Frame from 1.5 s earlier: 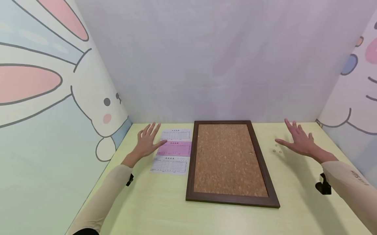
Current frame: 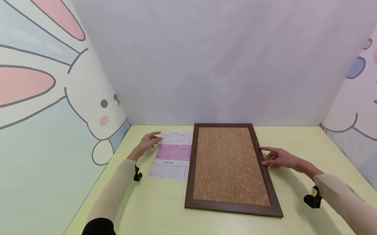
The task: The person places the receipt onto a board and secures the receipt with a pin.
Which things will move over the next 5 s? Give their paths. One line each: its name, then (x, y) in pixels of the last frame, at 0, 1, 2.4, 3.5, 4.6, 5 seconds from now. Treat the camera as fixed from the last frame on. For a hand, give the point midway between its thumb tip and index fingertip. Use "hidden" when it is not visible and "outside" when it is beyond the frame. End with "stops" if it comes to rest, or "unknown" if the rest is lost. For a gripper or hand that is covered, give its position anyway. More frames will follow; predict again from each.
white paper receipt: (175, 138) (175, 138) (176, 138) (170, 129) (200, 129) (210, 133)
left hand: (160, 136) (162, 137) (162, 138) (153, 131) (181, 128) (190, 131)
right hand: (264, 157) (263, 157) (263, 157) (264, 158) (248, 144) (237, 140)

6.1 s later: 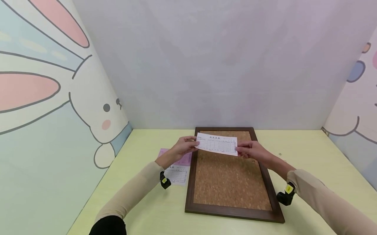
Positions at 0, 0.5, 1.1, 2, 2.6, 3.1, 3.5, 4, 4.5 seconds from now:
white paper receipt: (217, 144) (220, 149) (222, 150) (223, 138) (224, 138) (223, 141) stops
left hand: (199, 142) (202, 147) (204, 149) (206, 139) (207, 138) (207, 138) (208, 140) (208, 141) (204, 140)
right hand: (237, 150) (239, 152) (242, 154) (242, 141) (242, 140) (241, 142) (248, 142) (267, 145) (279, 149)

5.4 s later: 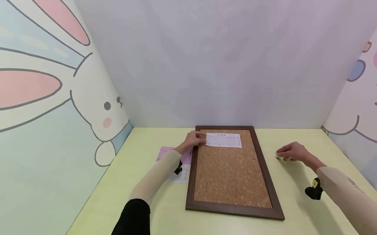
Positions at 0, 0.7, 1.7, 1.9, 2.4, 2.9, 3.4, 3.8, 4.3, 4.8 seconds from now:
metal thumbtack: (278, 158) (276, 156) (274, 153) (274, 152) (270, 153) (270, 153) (267, 153) (266, 151) (264, 144) (249, 137)
right hand: (282, 155) (279, 158) (280, 154) (278, 156) (274, 156) (273, 156) (270, 155) (270, 154) (267, 146) (253, 138)

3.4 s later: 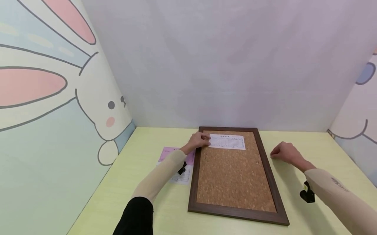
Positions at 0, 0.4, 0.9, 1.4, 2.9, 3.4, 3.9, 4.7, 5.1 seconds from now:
metal thumbtack: (271, 155) (270, 154) (268, 147) (253, 139) (236, 137) (232, 134) (224, 135) stops
right hand: (275, 158) (274, 157) (271, 148) (257, 140) (239, 139) (234, 136) (227, 135) stops

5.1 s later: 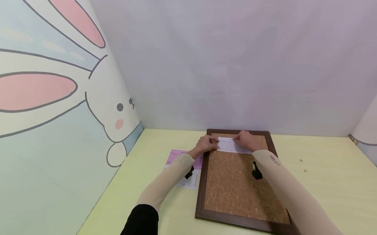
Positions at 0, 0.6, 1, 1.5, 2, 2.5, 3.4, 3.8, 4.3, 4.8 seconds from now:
pink paper receipt: (177, 157) (177, 157) (177, 157) (177, 157) (177, 157) (177, 157) (185, 161) (185, 159) (184, 162) (181, 161)
left hand: (220, 146) (220, 145) (219, 145) (219, 146) (202, 149) (170, 151) (169, 155) stops
right hand: (236, 142) (240, 145) (258, 151) (276, 163) (279, 163) stops

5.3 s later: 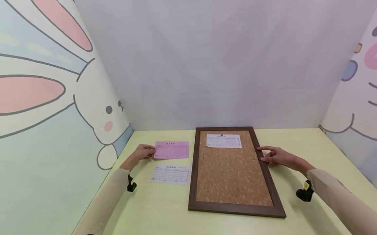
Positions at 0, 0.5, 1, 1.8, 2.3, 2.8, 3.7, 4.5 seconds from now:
pink paper receipt: (171, 150) (173, 142) (182, 134) (197, 130) (206, 130) (209, 134) (218, 143) (224, 155)
left hand: (154, 152) (154, 147) (162, 138) (176, 135) (184, 136) (189, 138) (198, 147) (206, 156)
right hand: (262, 156) (263, 156) (263, 156) (260, 152) (241, 130) (231, 130) (240, 143) (244, 157)

